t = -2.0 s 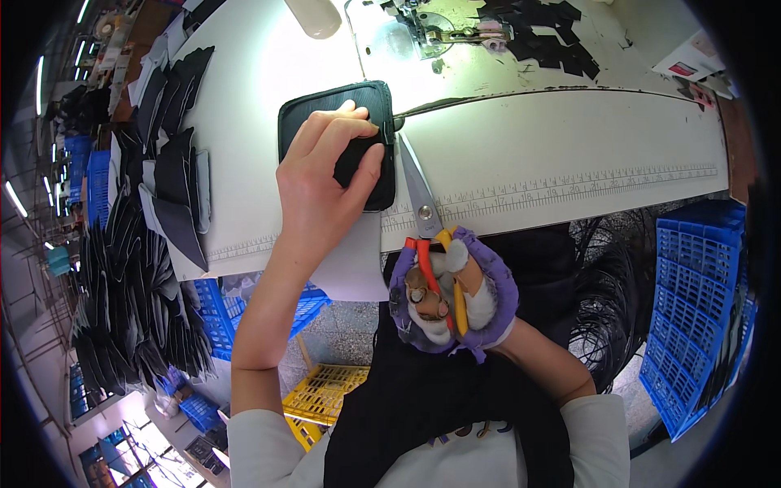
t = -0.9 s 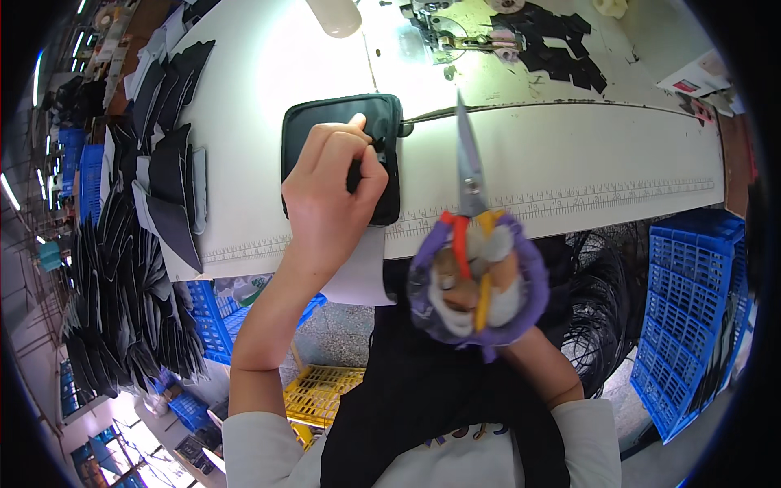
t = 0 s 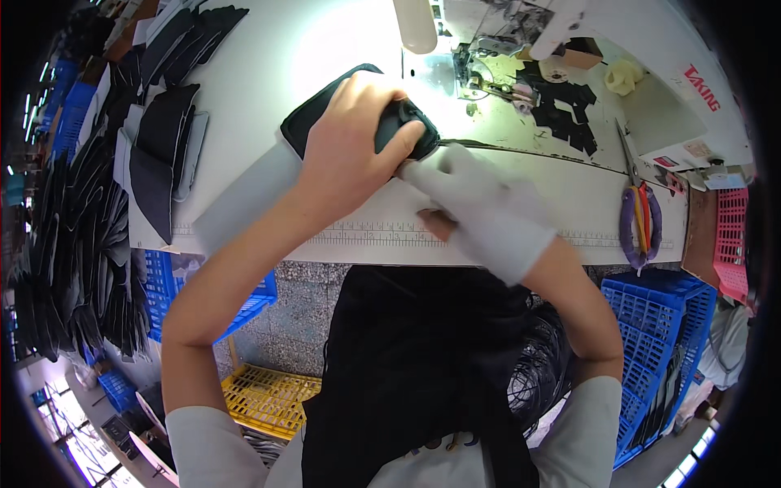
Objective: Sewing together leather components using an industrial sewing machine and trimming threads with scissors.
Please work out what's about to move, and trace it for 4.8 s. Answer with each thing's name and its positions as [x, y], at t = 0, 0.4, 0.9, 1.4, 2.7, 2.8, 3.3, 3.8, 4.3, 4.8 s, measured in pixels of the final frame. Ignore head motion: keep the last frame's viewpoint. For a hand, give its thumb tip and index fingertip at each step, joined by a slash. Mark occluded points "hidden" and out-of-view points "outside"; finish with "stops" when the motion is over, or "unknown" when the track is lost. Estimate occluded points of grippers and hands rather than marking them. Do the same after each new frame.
scissors with purple-wrapped red and yellow handles: [637, 201] [637, 201] [637, 201] [637, 201] [637, 201] [637, 201] [639, 196] [575, 210] [537, 187] [538, 184]
black leather panel with grey fabric flap: [348, 132] [351, 141] [350, 138] [357, 153] [396, 84] [396, 72] [396, 75] [400, 71] [398, 63] [400, 65]
left hand: [402, 130]/[412, 111] [395, 129]/[416, 121] [407, 128]/[411, 111] [388, 119]/[385, 94] [429, 95]/[441, 77] [428, 83]/[437, 68] [424, 74]/[432, 62] [431, 110]/[447, 99] [459, 112]/[455, 98] [457, 83]/[440, 78]
right hand: [445, 211]/[431, 178] [430, 187]/[433, 170] [441, 168]/[459, 174] [438, 176]/[447, 178] [478, 133]/[489, 137] [477, 127]/[487, 132] [648, 219]/[655, 194] [593, 231]/[605, 197] [543, 205]/[567, 186] [545, 203]/[566, 186]

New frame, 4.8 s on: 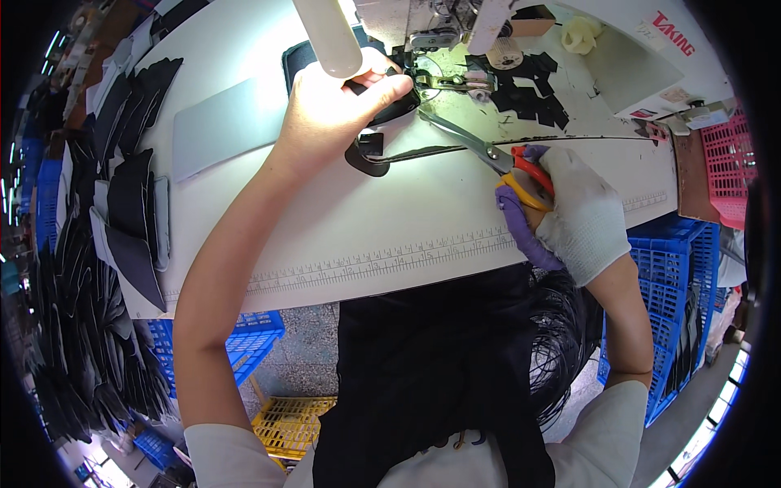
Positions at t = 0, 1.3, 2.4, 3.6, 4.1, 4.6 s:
scissors with purple-wrapped red and yellow handles: [512, 172] [620, 147] stops
left hand: [403, 88]/[386, 86] [368, 162]/[368, 148] [387, 96]/[384, 58] [299, 17]/[304, 17] [372, 73]/[380, 66] [382, 78]/[390, 70]
right hand: [524, 189]/[544, 167] [432, 123]/[414, 106] [452, 118]/[450, 109] [425, 132]/[419, 110] [502, 96]/[501, 76] [447, 110]/[440, 86]

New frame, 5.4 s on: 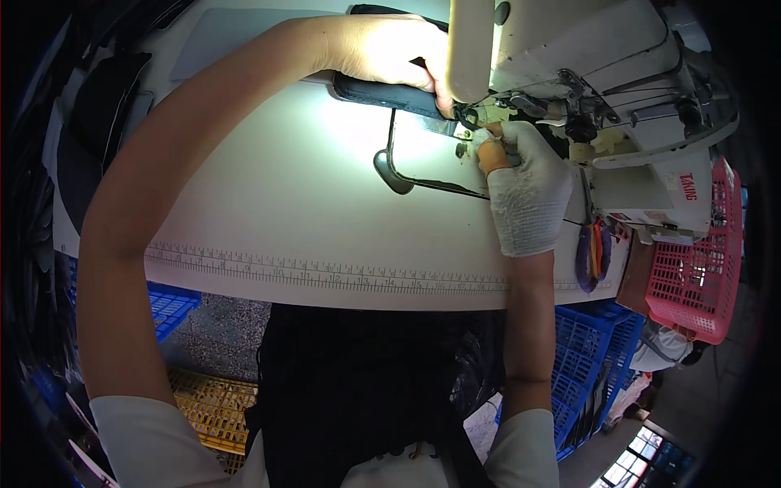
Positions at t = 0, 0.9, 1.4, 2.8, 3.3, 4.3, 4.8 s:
scissors with purple-wrapped red and yellow handles: [593, 238] [593, 238] [593, 238] [593, 238] [593, 238] [515, 225] [502, 215]
black leather panel with grey fabric flap: [388, 63] [381, 109] [383, 144] [399, 154] stops
left hand: [429, 87]/[445, 109] [420, 93]/[444, 97] [416, 128]/[434, 131] [395, 158]/[443, 142] [321, 75]/[339, 58] [428, 124]/[412, 123] [436, 122]/[419, 122]
right hand: [484, 150]/[486, 134] [484, 141]/[478, 137] [484, 137]/[474, 130] [453, 212]/[458, 188] [535, 258]/[546, 227] [524, 254]/[530, 246] [507, 247]/[519, 251]

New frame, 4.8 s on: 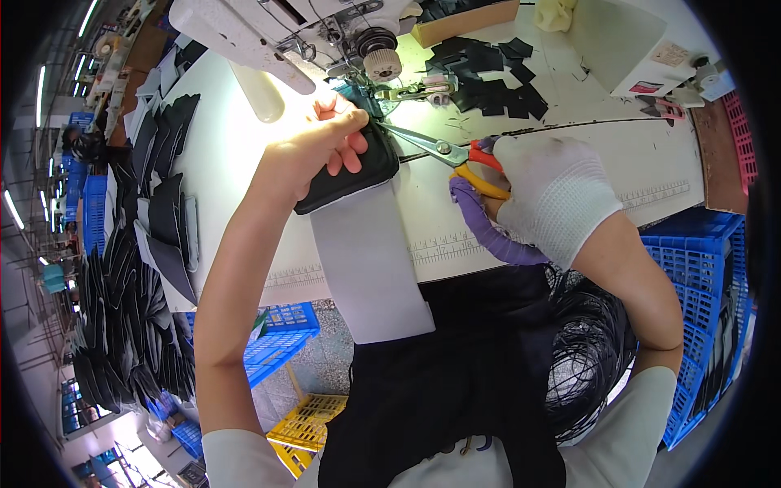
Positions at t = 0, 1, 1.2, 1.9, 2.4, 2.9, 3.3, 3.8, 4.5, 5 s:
scissors with purple-wrapped red and yellow handles: [467, 161] [460, 168] [453, 173] [449, 172] [469, 168] [485, 159] [476, 146] [477, 151] [492, 169] [491, 164]
black leather panel with grey fabric flap: [344, 161] [344, 158] [342, 158] [342, 156] [344, 149] [341, 155] [344, 157] [342, 151] [344, 142] [346, 145]
left hand: [365, 116]/[355, 124] [370, 110]/[362, 117] [370, 109]/[362, 117] [358, 156]/[367, 126] [354, 155]/[372, 124] [343, 155]/[368, 130] [340, 151]/[372, 126] [348, 160]/[376, 134] [328, 148]/[370, 121] [331, 151]/[358, 121]
right hand: [502, 191]/[529, 189] [490, 202]/[515, 206] [484, 209]/[504, 211] [480, 220]/[510, 224] [495, 197]/[522, 201] [499, 182]/[532, 188] [493, 169]/[534, 177] [497, 172]/[531, 180] [511, 193]/[543, 201] [513, 191]/[543, 194]

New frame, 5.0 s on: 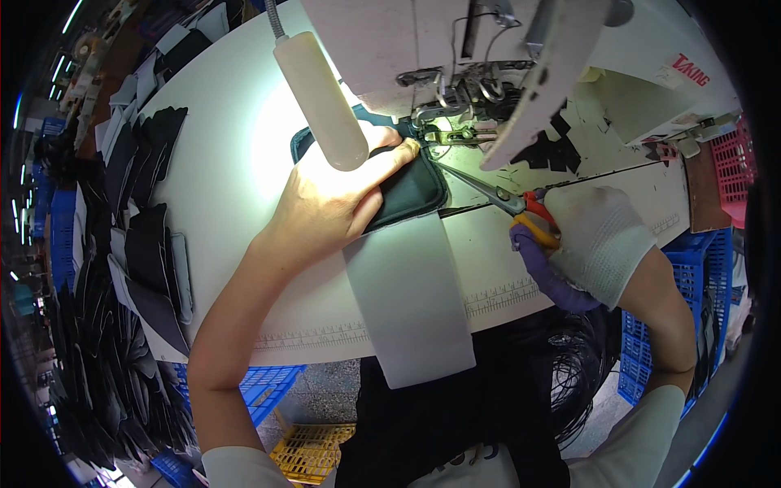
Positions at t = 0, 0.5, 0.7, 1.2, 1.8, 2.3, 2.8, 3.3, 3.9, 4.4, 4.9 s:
scissors with purple-wrapped red and yellow handles: [525, 211] [556, 211] [603, 224] [645, 206] stops
black leather panel with grey fabric flap: [378, 185] [360, 135] [356, 137] [346, 233] [356, 241] [386, 250] [389, 251] [397, 246] [386, 195] [379, 204] [380, 196]
left hand: [359, 191]/[394, 160] [351, 154]/[367, 126] [347, 155]/[358, 123] [366, 264]/[380, 219] [366, 196]/[318, 147] [382, 205]/[334, 157] [385, 206]/[335, 166] [387, 204]/[347, 180] [386, 189]/[386, 150] [405, 200]/[413, 177] [413, 213]/[426, 176]
right hand: [548, 239]/[570, 239] [569, 229]/[583, 220] [608, 236]/[616, 234] [658, 221]/[661, 207] [427, 217]/[423, 181] [430, 202]/[429, 185] [431, 201]/[434, 192] [434, 204]/[445, 203] [439, 173]/[459, 178] [446, 199]/[462, 202] [440, 186]/[449, 176]

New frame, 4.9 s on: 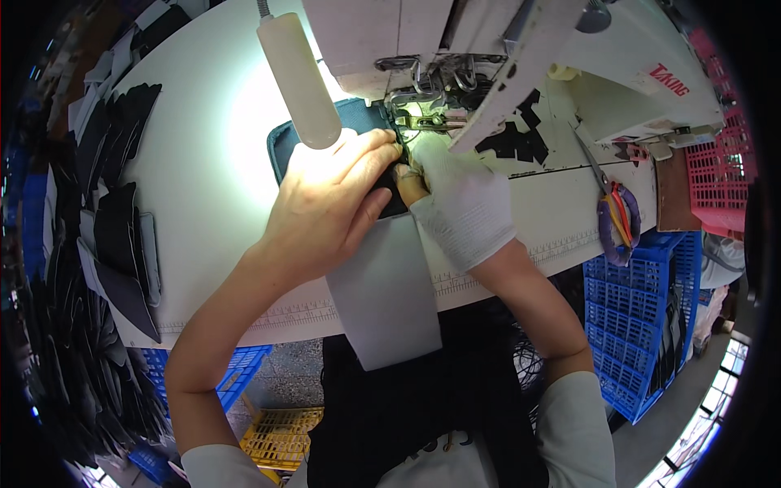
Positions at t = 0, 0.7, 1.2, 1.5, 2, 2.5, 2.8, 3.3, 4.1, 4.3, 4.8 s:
black leather panel with grey fabric flap: [348, 177] [336, 129] [319, 211] [332, 239] [330, 234] [205, 230] [197, 222] [196, 177] hidden hidden hidden
left hand: [379, 195]/[395, 159] [350, 109]/[344, 82] [345, 166]/[306, 133] [317, 192]/[296, 179] [319, 171]/[307, 175] [196, 169]/[280, 144] [173, 194]/[268, 159] [135, 133]/[150, 125] [365, 385]/[382, 367] [397, 349]/[406, 337] [408, 241]/[408, 220]
right hand: [408, 170]/[417, 160] [415, 162]/[423, 161] [383, 192]/[386, 171] [381, 203]/[382, 182] [391, 203]/[393, 179] [280, 347]/[253, 302] [255, 306]/[255, 268] [391, 236]/[401, 172] [436, 335]/[428, 316] [433, 343]/[428, 332] [443, 374]/[445, 372]

